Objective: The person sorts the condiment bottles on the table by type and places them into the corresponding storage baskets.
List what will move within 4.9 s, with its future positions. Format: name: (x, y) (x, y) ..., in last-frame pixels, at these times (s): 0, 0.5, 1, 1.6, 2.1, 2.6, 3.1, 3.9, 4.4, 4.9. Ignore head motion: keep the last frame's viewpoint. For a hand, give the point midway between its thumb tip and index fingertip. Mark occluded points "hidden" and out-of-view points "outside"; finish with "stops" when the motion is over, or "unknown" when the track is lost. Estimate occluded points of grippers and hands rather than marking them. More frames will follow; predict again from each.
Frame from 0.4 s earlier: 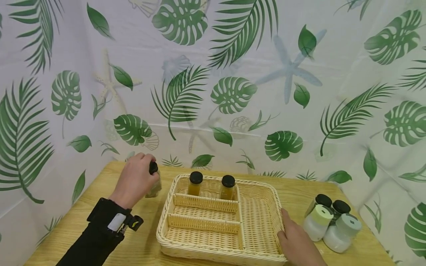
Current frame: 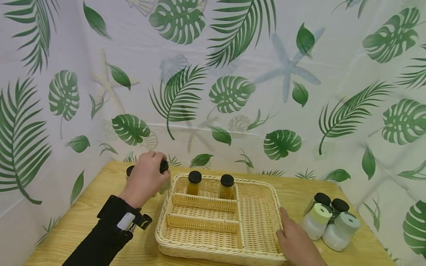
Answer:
black-lidded jar of grayish spice: (164, 177) (179, 177) (193, 180) (209, 186) (220, 191) (227, 200) (229, 206) stops
left hand: (177, 164) (190, 164) (203, 168) (218, 174) (226, 181) (234, 186) (237, 191) (238, 195) (237, 195) (236, 192)

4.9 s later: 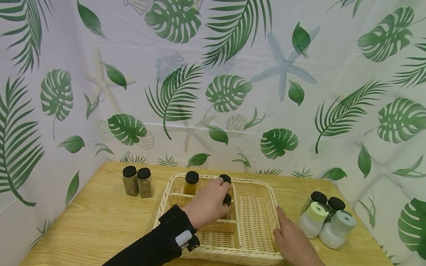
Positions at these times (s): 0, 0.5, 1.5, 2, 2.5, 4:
left hand: (233, 192) (212, 181) (163, 168) stops

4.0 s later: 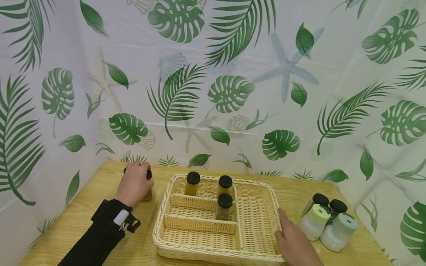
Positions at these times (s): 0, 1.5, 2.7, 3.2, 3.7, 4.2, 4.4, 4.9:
black-lidded jar of brown spice: (148, 185) (163, 181) (186, 190) (196, 196) (202, 204) (204, 206) stops
left hand: (162, 170) (176, 168) (196, 178) (205, 181) (212, 189) (213, 195) stops

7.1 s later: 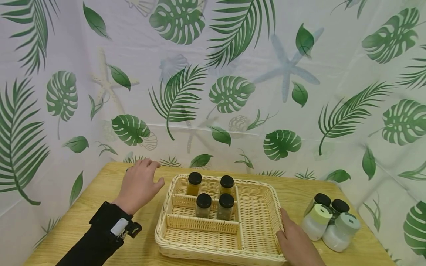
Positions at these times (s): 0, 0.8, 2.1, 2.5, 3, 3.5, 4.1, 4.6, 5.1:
black-lidded jar of tan spice: hidden hidden (138, 183) (138, 185) (143, 182) (153, 180) (164, 182) (175, 189) (181, 197)
left hand: (171, 169) (159, 168) (153, 169) (152, 170) (157, 167) (167, 166) (178, 168) (187, 176) (192, 185)

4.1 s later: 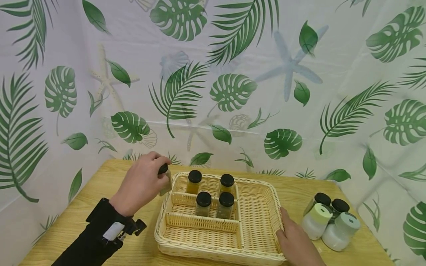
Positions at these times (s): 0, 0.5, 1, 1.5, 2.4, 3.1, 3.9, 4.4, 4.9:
black-lidded jar of tan spice: (164, 180) (175, 187) (181, 195) (181, 200) stops
left hand: (178, 166) (187, 174) (192, 183) (192, 189) (195, 196) (200, 193) (185, 176) (179, 184) (181, 193)

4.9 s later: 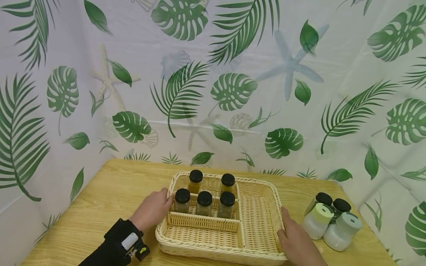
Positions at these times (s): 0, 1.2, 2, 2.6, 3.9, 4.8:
black-lidded jar of dark green herbs: (318, 204) (318, 204) (318, 204) (318, 204) (308, 201) (294, 192)
right hand: (281, 210) (280, 202) (305, 180) (313, 188) (309, 189) (293, 181)

